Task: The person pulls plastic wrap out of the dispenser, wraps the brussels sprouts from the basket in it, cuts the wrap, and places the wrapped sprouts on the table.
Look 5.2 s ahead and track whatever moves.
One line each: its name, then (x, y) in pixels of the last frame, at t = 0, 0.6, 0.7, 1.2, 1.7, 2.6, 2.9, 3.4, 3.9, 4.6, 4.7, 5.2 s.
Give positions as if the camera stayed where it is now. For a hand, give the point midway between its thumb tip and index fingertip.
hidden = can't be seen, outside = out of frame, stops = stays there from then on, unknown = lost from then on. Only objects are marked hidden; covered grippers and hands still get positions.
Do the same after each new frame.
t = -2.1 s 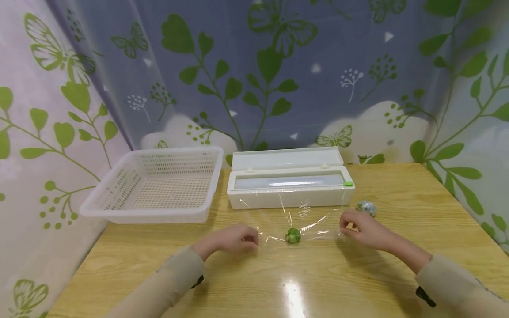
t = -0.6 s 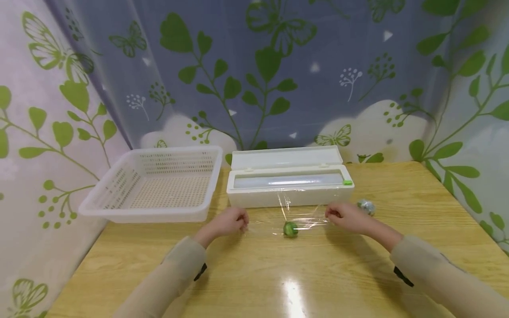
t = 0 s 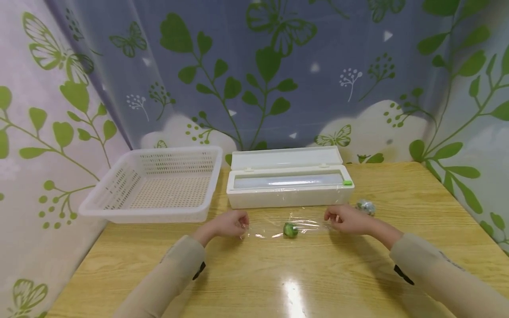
green brussels sprout: (290, 230) (290, 228) (291, 228) (291, 229) (291, 228) (291, 225) (290, 221) (288, 219) (289, 220) stops
clear plastic wrap sheet: (289, 224) (289, 224) (288, 224) (288, 223) (289, 223) (290, 221) (289, 217) (288, 216) (288, 218) (289, 219) (289, 219) (274, 223)
left hand: (246, 225) (245, 227) (245, 227) (243, 229) (241, 228) (244, 225) (243, 217) (240, 215) (240, 217) (239, 222) (239, 222) (261, 210)
right hand: (324, 218) (323, 221) (323, 221) (326, 221) (328, 227) (331, 218) (330, 212) (330, 211) (330, 211) (332, 214) (333, 209) (337, 177)

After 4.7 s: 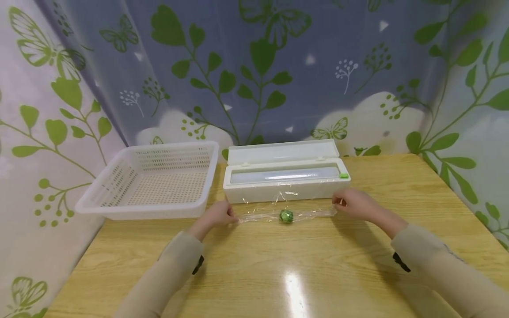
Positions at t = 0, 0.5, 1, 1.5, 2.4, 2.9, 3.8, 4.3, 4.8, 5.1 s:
clear plastic wrap sheet: (285, 214) (295, 210) stops
green slide cutter: (344, 176) (344, 176) (344, 176) (344, 176) (345, 178) (344, 180) (341, 181) (332, 180) (319, 181) (309, 181)
left hand: (236, 217) (258, 205) (299, 188) (333, 176) (340, 177) (337, 178) (333, 179) (326, 180) (315, 180) (307, 180)
right hand: (330, 203) (334, 171) stops

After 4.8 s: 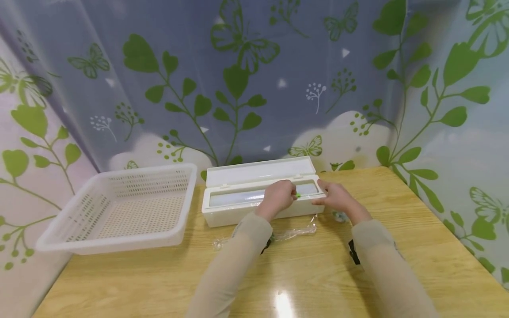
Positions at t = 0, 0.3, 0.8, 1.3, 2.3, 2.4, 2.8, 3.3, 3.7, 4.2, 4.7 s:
green slide cutter: (297, 196) (288, 197) (265, 199) (253, 200) (230, 202) (229, 202) (216, 203) (216, 203) (215, 204) (209, 204) hidden
left hand: (294, 196) (286, 196) (265, 200) (253, 201) (229, 205) (227, 205) (215, 204) (210, 202) (208, 200) (203, 200) (227, 205)
right hand: (312, 189) (312, 189) (311, 188) (311, 188) (310, 188) (311, 188) (310, 188) (311, 187) (310, 187) (310, 187) (305, 198)

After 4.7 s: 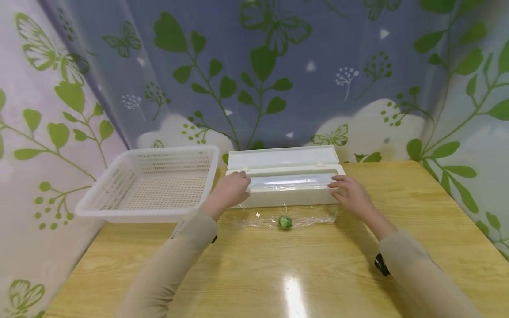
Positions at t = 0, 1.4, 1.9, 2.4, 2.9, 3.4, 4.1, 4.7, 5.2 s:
clear plastic wrap sheet: (285, 219) (287, 218) (284, 220) (284, 220) (283, 219) (284, 220) (283, 219) (279, 219) (275, 218)
left hand: (248, 190) (242, 219) (241, 224) (242, 221) (239, 221) (237, 216) (237, 217) (249, 211) (259, 221)
right hand: (327, 189) (327, 206) (325, 215) (318, 214) (323, 218) (330, 221) (326, 216) (290, 211) (279, 216)

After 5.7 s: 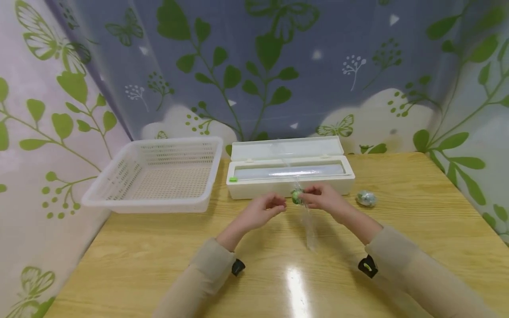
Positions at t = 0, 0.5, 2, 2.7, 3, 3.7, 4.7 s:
green brussels sprout: (297, 196) (291, 220) (289, 217) (293, 222) (291, 226) (292, 230) (292, 232)
clear plastic wrap sheet: (301, 203) (292, 228) (289, 212) (293, 225) (288, 229) (291, 224) (293, 225)
left hand: (284, 204) (282, 218) (290, 216) (289, 221) stops
right hand: (298, 193) (295, 216) (292, 217) (295, 218) (294, 222) stops

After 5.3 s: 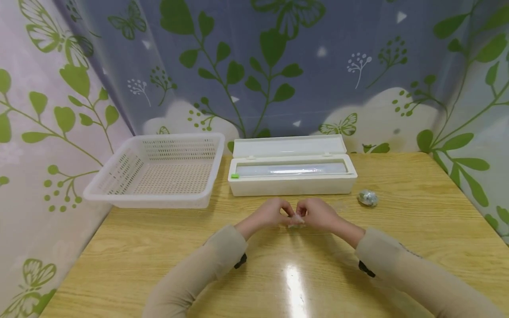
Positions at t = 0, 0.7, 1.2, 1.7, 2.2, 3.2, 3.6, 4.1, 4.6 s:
green brussels sprout: (295, 222) (294, 227) (296, 230) (294, 221) (291, 222) (290, 219) (290, 219) (289, 213) (290, 209)
left hand: (293, 217) (290, 221) (292, 221) (290, 215) (289, 212) (289, 210) (288, 210) (286, 208) (287, 206)
right hand: (296, 217) (292, 219) (296, 221) (293, 215) (293, 213) (294, 206) (293, 209) (292, 206) (292, 203)

